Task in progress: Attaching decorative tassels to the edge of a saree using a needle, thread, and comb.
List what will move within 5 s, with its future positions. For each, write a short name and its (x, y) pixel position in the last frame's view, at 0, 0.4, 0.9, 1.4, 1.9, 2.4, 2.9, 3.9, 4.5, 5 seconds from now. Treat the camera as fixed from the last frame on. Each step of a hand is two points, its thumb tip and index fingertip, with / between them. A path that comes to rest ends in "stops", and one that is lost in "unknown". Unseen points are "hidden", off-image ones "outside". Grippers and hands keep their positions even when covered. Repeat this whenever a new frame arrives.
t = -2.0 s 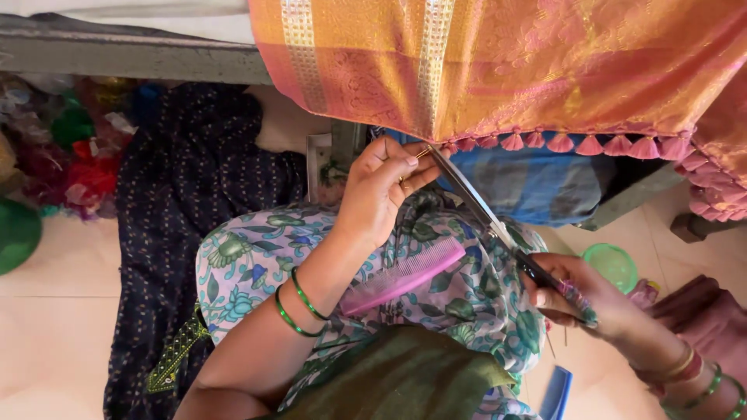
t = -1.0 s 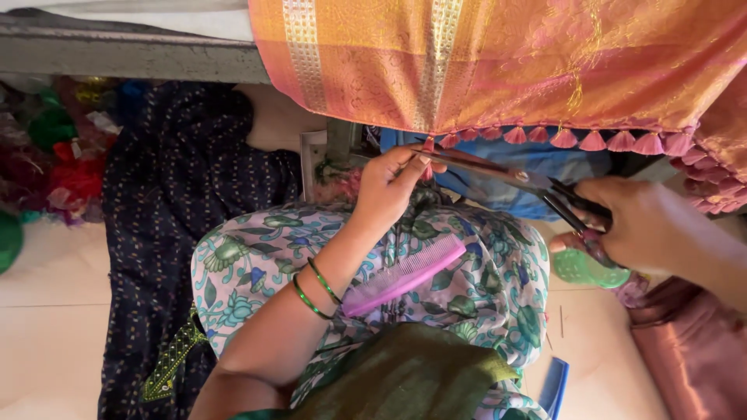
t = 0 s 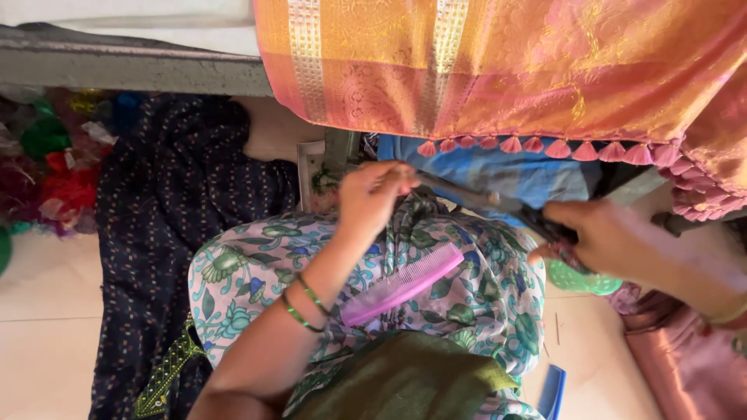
black-handled scissors: (504, 204) (451, 329) (442, 335) stops
pink comb: (403, 286) (403, 286) (403, 286) (403, 286) (403, 286) (403, 286) (403, 286) (399, 301) (592, 311) (583, 273)
needle with pink thread bunch: (402, 183) (398, 191) (413, 201) (402, 198) (447, 209) (458, 219) (451, 221) (427, 210) (555, 231) (545, 264)
orange saree with pink tassels: (504, 70) (504, 70) (504, 70) (504, 70) (504, 70) (501, 72) (498, 74) (497, 99) stops
left hand: (397, 171)/(407, 172) (397, 177)/(407, 177) (398, 180)/(412, 183) (402, 221)/(398, 196) (408, 198)/(400, 163) (436, 145)/(448, 139) (446, 150)/(451, 142) (430, 206)/(436, 206) (556, 233)/(552, 232) (534, 272)/(535, 268)
right hand: (547, 247)/(562, 235) (499, 339)/(483, 318) (437, 236)/(430, 228) (406, 202)/(409, 197) (460, 190)/(466, 185) (464, 200)/(468, 197) (455, 200)/(457, 199) (425, 287)/(417, 269) (593, 321)/(605, 313) (595, 303)/(607, 281)

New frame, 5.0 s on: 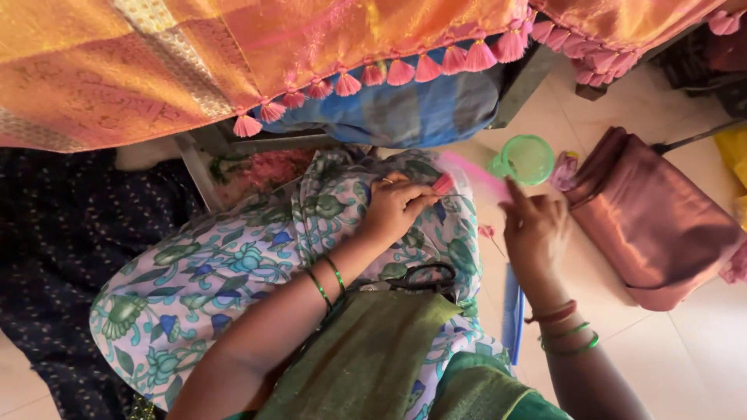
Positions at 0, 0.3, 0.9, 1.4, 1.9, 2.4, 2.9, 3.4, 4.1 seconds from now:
pink comb: (484, 178) (486, 172) (396, 288) stops
needle with pink thread bunch: (441, 186) (438, 181) (303, 182) (293, 183) (292, 183) (280, 181) (254, 186) (240, 181) (216, 172)
orange saree with pink tassels: (303, 35) (303, 35) (303, 35) (303, 35) outside (280, 11) (276, 12) (278, 9) outside
left hand: (434, 197)/(433, 193) (428, 194)/(428, 190) (321, 206)/(316, 199) (300, 211)/(297, 209) (238, 144)/(244, 132) (215, 167)/(216, 143) (209, 168)/(226, 157) (219, 166)/(240, 152) (203, 142)/(244, 163)
right hand: (501, 205)/(505, 180) (499, 201)/(506, 182) (389, 226)/(375, 200) (300, 153)/(293, 152) (287, 154)/(289, 156) (283, 158)/(268, 159) (247, 159)/(243, 161) (251, 169)/(251, 173) (231, 110)/(238, 109)

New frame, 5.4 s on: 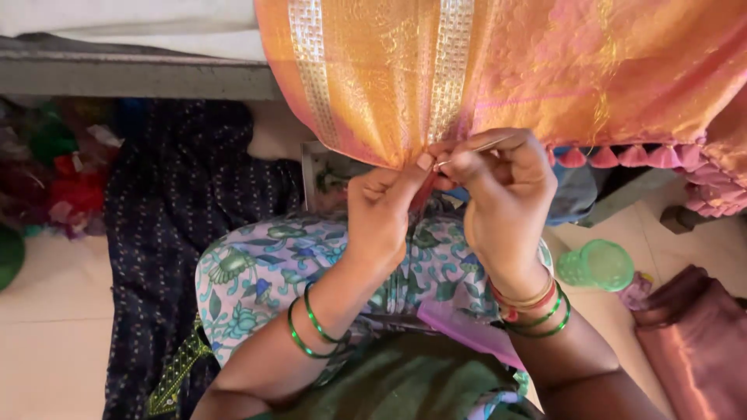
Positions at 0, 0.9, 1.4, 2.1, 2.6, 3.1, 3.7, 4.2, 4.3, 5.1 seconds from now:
needle with pink thread bunch: (430, 178) (454, 141) (415, 176) hidden hidden hidden hidden hidden (414, 201) (414, 201)
orange saree with pink tassels: (509, 73) (507, 66) (511, 71) (521, 66) (521, 67) (529, 65) (523, 67) (527, 62) (530, 62) (511, 65)
strand of gold thread: hidden hidden hidden hidden hidden hidden hidden (605, 78) (605, 81) (417, 202)
left hand: (420, 158)/(436, 173) (425, 161)/(437, 171) (414, 163)/(421, 177) (403, 155)/(405, 153) (422, 172)/(416, 158) (434, 160)/(435, 155) (426, 166)/(433, 177) (423, 158)/(427, 161) stops
right hand: (463, 145)/(475, 141) (515, 116)/(524, 115) (410, 248)/(406, 237) (435, 156)/(429, 157) (434, 147)/(430, 134) (449, 163)/(440, 141) (439, 173)/(424, 188) (653, 78)/(628, 84) (633, 73)/(614, 77) (433, 215)/(434, 207)

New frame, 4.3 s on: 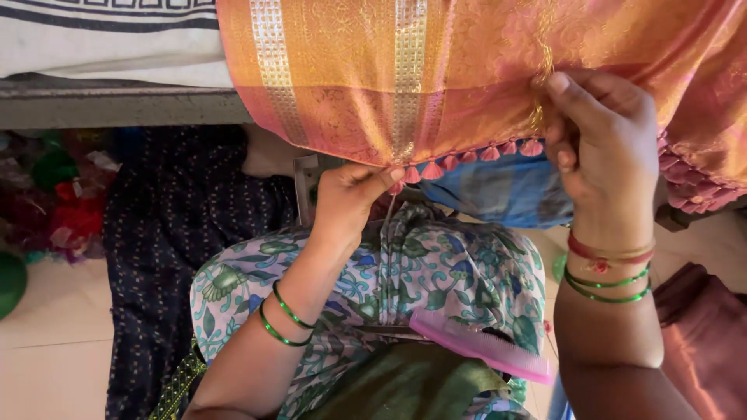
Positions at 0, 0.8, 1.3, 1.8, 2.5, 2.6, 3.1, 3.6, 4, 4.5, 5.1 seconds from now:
orange saree with pink tassels: (476, 76) (459, 79) (454, 84) (457, 87) (459, 90) (460, 90) (461, 89) (470, 70) (472, 69) (483, 67) (471, 72)
strand of gold thread: (542, 86) (392, 213) (389, 203) (387, 194) (411, 222) (412, 224) (410, 189) (399, 171) (396, 176) (374, 154) (396, 182)
left hand: (396, 172)/(399, 175) (390, 170)/(398, 178) (381, 165)/(388, 175) (384, 174)/(393, 179) (385, 166)/(392, 179) (386, 166)/(393, 178) (394, 194)/(395, 200) (387, 182)/(395, 191) (400, 187)/(409, 189) (383, 180)/(384, 166) (389, 184)/(393, 183)
right hand: (564, 77)/(549, 83) (406, 223)/(407, 216) (577, 204)/(567, 205) (410, 242)/(392, 194) (452, 248)/(444, 236) (452, 246)/(446, 234) (444, 192)/(425, 180) (436, 157)/(414, 156) (406, 162)/(393, 159) (387, 154)/(383, 148) (409, 189)/(406, 173)

